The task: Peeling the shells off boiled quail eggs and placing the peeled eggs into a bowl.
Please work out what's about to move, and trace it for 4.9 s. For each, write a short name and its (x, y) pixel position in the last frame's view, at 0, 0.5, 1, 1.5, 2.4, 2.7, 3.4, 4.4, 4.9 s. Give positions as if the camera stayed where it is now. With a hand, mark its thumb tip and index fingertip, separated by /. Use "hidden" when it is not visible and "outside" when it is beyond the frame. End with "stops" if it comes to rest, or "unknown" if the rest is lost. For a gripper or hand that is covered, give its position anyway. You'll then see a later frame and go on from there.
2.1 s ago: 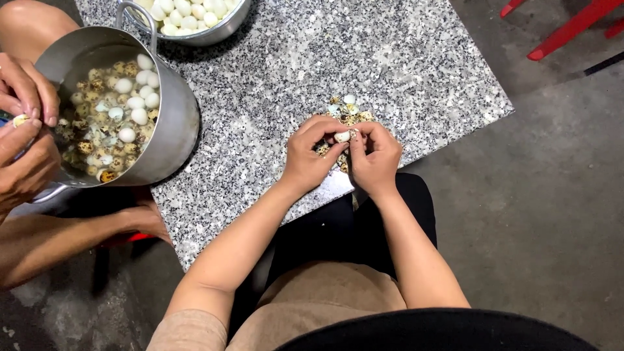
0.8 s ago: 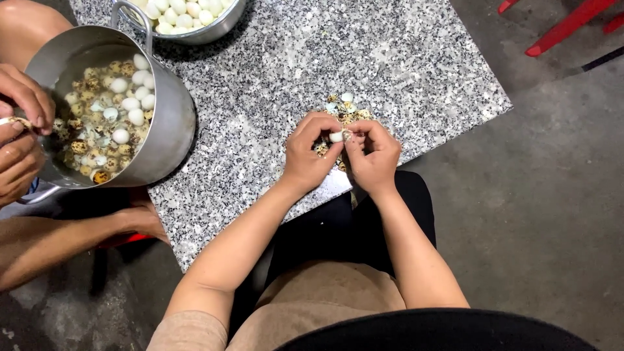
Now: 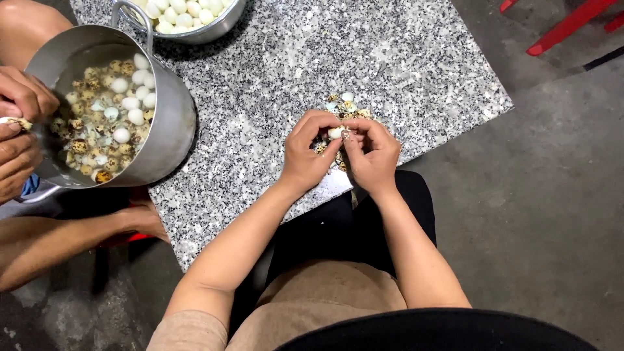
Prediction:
right hand: (350, 132)/(346, 123) (348, 134)/(345, 129) (359, 131)/(356, 128) (350, 133)/(346, 131) (350, 134)/(349, 121) (354, 134)/(350, 123) (363, 132)/(357, 126) (348, 138)/(347, 126) (347, 130)/(340, 127)

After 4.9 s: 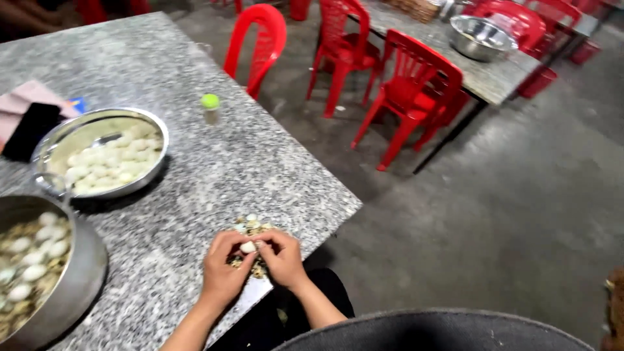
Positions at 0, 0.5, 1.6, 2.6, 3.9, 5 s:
right hand: (257, 240)/(252, 240) (260, 243)/(257, 241) (270, 237)/(267, 237) (270, 239)/(267, 240) (251, 253)/(252, 241) (255, 245)/(253, 242)

